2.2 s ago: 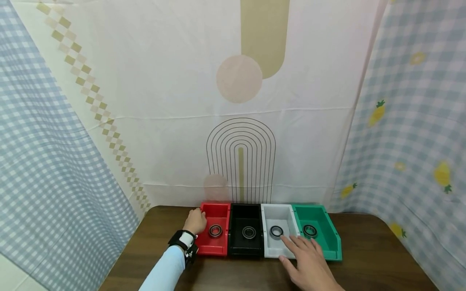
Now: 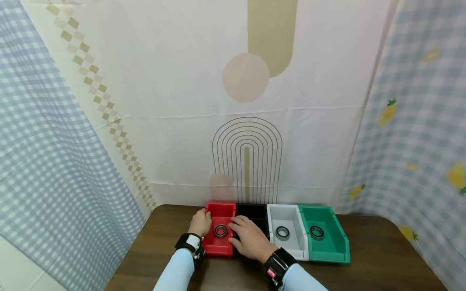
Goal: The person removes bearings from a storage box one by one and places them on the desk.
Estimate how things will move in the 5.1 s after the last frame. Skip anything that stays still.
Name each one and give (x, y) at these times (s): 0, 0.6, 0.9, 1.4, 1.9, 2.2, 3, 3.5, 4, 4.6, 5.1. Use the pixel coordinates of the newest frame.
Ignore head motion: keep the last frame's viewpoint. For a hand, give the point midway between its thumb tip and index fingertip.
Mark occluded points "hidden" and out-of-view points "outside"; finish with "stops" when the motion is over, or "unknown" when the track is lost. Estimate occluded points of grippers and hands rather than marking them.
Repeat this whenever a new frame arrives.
round metal bearing with dark seal: (221, 230) hidden hidden hidden hidden hidden (216, 232) (215, 235) (215, 241) (213, 263) (213, 279)
right hand: (230, 231) (221, 234) (220, 235) (222, 234) (221, 235) (221, 236) (215, 231) (214, 236) (213, 243) (211, 264) (211, 281)

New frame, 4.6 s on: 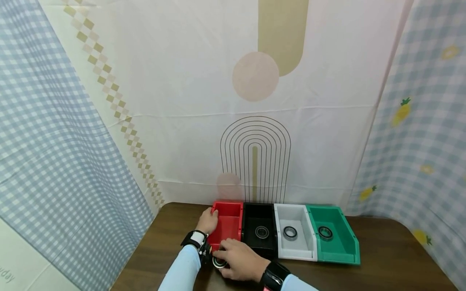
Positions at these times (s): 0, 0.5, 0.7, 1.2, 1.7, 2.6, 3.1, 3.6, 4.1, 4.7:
round metal bearing with dark seal: (220, 261) (220, 277) (220, 281) (219, 282) (219, 283) (220, 283) (220, 282) (220, 282) (223, 280) (223, 280)
right hand: (218, 262) (218, 279) (217, 283) (217, 285) (217, 285) (217, 287) (216, 287) (216, 287) (219, 282) (244, 253)

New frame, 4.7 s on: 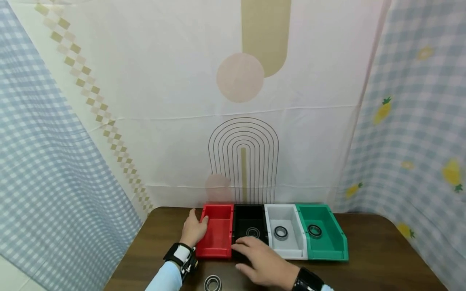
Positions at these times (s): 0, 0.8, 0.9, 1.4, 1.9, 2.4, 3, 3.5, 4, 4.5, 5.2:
left hand: (202, 212) (216, 245) (218, 245) (223, 247) (226, 249) (224, 249) (229, 241) (236, 229) (239, 228) (235, 221) (234, 220)
right hand: (235, 256) (258, 243) (258, 243) (260, 244) (263, 247) (262, 246) (265, 246) (265, 245) (265, 246) (262, 247) (260, 246)

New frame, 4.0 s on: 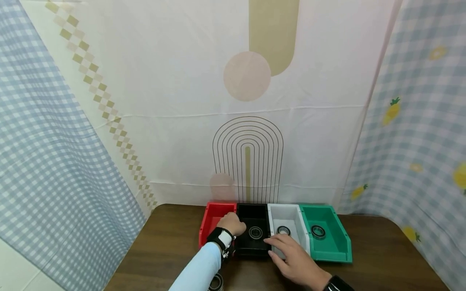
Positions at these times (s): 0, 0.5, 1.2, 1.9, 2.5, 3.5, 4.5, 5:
left hand: (242, 227) (238, 220) stops
right hand: (267, 246) (264, 246) (263, 245) (255, 244) (247, 237) (252, 236) stops

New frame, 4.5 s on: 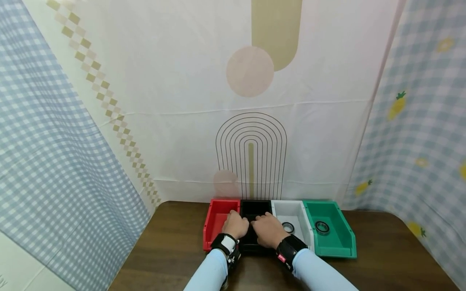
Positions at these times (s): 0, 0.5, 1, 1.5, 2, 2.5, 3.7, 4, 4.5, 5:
round metal bearing with dark seal: hidden hidden hidden (253, 230) (253, 237) (255, 258) (254, 280) stops
right hand: (258, 232) (258, 232) (257, 231) (252, 229) (251, 237) (252, 258) (252, 281) (253, 284) stops

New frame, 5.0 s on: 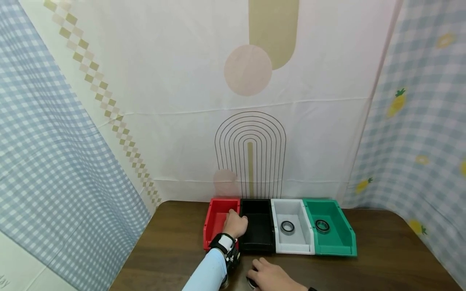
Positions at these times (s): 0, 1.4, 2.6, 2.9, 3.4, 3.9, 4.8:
left hand: (239, 212) (239, 212) (240, 213) (241, 214) (244, 210) (246, 222) (257, 240)
right hand: (252, 286) (251, 286) (251, 285) (252, 286) (250, 276) (267, 242) (280, 237)

